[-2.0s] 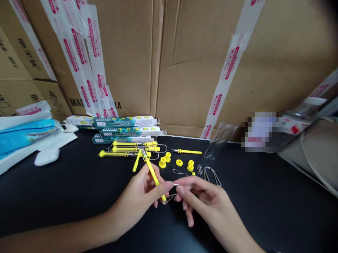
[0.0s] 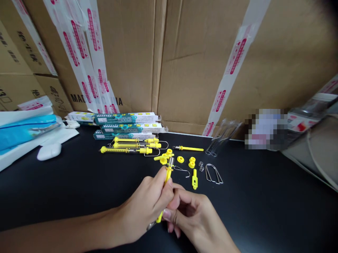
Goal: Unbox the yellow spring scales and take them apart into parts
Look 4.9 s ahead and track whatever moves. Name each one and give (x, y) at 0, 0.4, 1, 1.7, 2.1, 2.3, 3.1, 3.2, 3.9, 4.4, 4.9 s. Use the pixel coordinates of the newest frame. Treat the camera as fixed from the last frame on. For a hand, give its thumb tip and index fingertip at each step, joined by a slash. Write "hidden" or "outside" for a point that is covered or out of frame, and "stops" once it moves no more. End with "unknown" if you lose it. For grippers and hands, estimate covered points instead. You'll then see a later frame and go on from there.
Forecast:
yellow rod with metal spring: (167, 179) (168, 174) (162, 170) (157, 170) (158, 171) (158, 170) (155, 165) (156, 165) (152, 169) (150, 166) (153, 166)
metal wire hook: (151, 226) (150, 229) (162, 214) (172, 200) (166, 210) (170, 212) (180, 171) stops
yellow ring end cap: hidden hidden hidden (160, 198) (159, 201) (159, 201) (156, 195) (157, 194) (164, 199) (187, 154) (183, 156)
flat yellow slotted stem: (161, 157) (163, 154) (161, 147) (145, 146) (148, 148) (149, 148) (152, 143) (152, 143) (142, 145) (147, 143) (154, 149)
left hand: (184, 189)/(175, 196) (179, 179)/(173, 189) (173, 171)/(168, 182) (168, 164)/(164, 184) (172, 168)/(165, 185) (172, 168)/(164, 184) (165, 164)/(166, 180) (165, 165)/(167, 180) (157, 158)/(159, 177) (162, 156)/(160, 174) (164, 159)/(161, 176)
right hand: (154, 216)/(171, 223) (150, 217)/(166, 223) (146, 236)/(149, 194) (176, 184)/(171, 189) (173, 213)/(167, 213) (174, 216)/(171, 213) (161, 207)/(162, 189) (155, 206)/(159, 187) (164, 205)/(156, 197) (188, 155)/(185, 149) (188, 156)/(181, 150)

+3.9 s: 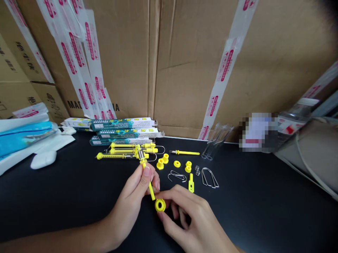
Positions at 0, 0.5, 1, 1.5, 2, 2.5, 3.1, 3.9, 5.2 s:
yellow rod with metal spring: (147, 176) (146, 172) (148, 172) (154, 167) (160, 183) (160, 186) (165, 189) (166, 189) (165, 179)
yellow ring end cap: (160, 205) (183, 159) (179, 160) (179, 165) stops
flat yellow slotted stem: (138, 151) (143, 150) (149, 155) (163, 165) (177, 177) (176, 180) (174, 187) (182, 188) (192, 169)
left hand: (153, 165)/(155, 183) (157, 162)/(156, 180) (159, 165)/(157, 182) (158, 166)/(163, 174) (169, 177)/(172, 192) (168, 185)/(173, 190) (166, 187)/(169, 199) (166, 187)/(168, 200) (164, 173)/(159, 175)
right hand: (160, 212)/(152, 204) (184, 160)/(181, 154) (184, 161)/(178, 155) (185, 165)/(176, 162) (175, 184)/(166, 174) (183, 179)/(176, 180) (177, 190)/(173, 203) (186, 182)/(195, 204) (193, 167)/(193, 167)

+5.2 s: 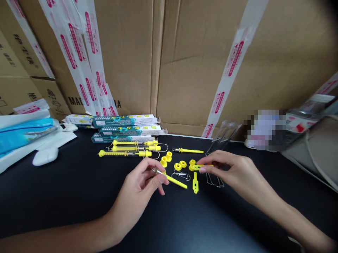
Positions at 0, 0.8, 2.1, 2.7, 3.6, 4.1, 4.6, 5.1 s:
yellow rod with metal spring: (171, 179) (179, 196) (193, 152) (188, 156) (191, 154) stops
flat yellow slotted stem: (197, 168) (208, 200) (201, 184) stops
yellow spring scale with clear tube: (125, 153) (125, 153) (125, 153) (126, 154) (143, 191) (147, 200) (145, 192) (144, 191)
small yellow adjusting nut: (149, 154) (149, 154) (149, 154) (149, 154) (182, 199) (186, 200) (183, 195) (181, 194)
left hand: (168, 172)/(163, 174) (174, 175)/(165, 178) (169, 170)/(161, 171) (141, 160)/(138, 147) (152, 199)/(165, 208) (164, 209)/(166, 197) (166, 200)/(164, 189) (164, 202)/(164, 189)
right hand: (198, 165)/(198, 165) (202, 186)/(203, 186) (203, 156)/(198, 153) (196, 154)/(190, 152) (174, 203)/(180, 207) (183, 194)/(187, 216) (185, 195)/(185, 202) (185, 196)/(188, 206)

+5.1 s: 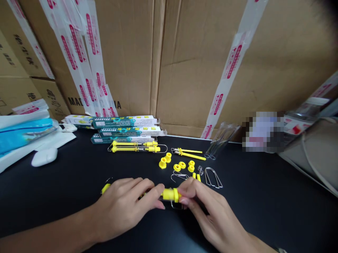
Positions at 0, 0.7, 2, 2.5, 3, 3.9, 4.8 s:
right hand: (184, 197)/(187, 207) (180, 192)/(181, 200) (176, 194)/(175, 190) (176, 200)/(183, 197) (179, 201)/(180, 199) (180, 195)/(178, 187) (176, 205)/(176, 196)

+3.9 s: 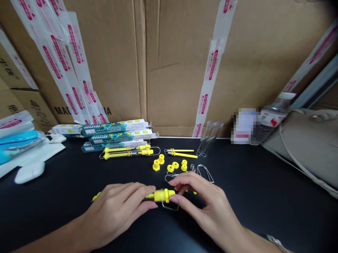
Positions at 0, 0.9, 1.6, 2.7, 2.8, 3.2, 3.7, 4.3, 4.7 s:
small yellow adjusting nut: (172, 195) (173, 198) (173, 194) (176, 164) (179, 161) (177, 163) stops
right hand: (172, 196)/(170, 188) (169, 206)/(168, 196) (171, 198)/(173, 195) (178, 167)/(175, 160) (180, 164)/(178, 159) (180, 166)/(176, 162) (173, 175)/(165, 168) (158, 172)/(159, 152) (149, 170)/(147, 163)

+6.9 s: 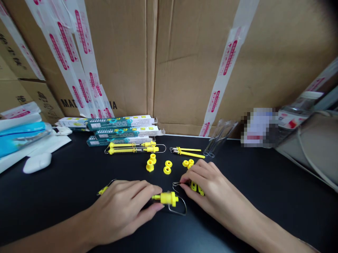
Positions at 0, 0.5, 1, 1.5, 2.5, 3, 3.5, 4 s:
yellow spring scale with clear tube: (140, 195) (140, 196) (139, 193) (142, 195) (149, 186) (149, 188) (148, 181) (151, 185)
left hand: (161, 204)/(160, 195) (161, 205)/(162, 195) (161, 202)/(159, 193) (161, 204)/(159, 190) (128, 153)/(136, 172) (150, 194)/(154, 184) (150, 181)/(152, 184) (153, 186)/(157, 188)
right hand: (184, 182)/(182, 186) (169, 214)/(167, 187) (172, 206)/(176, 201) (171, 212)/(164, 192) (172, 199)/(169, 188) (173, 198)/(180, 179) (186, 185)/(183, 195) (184, 185)/(195, 203)

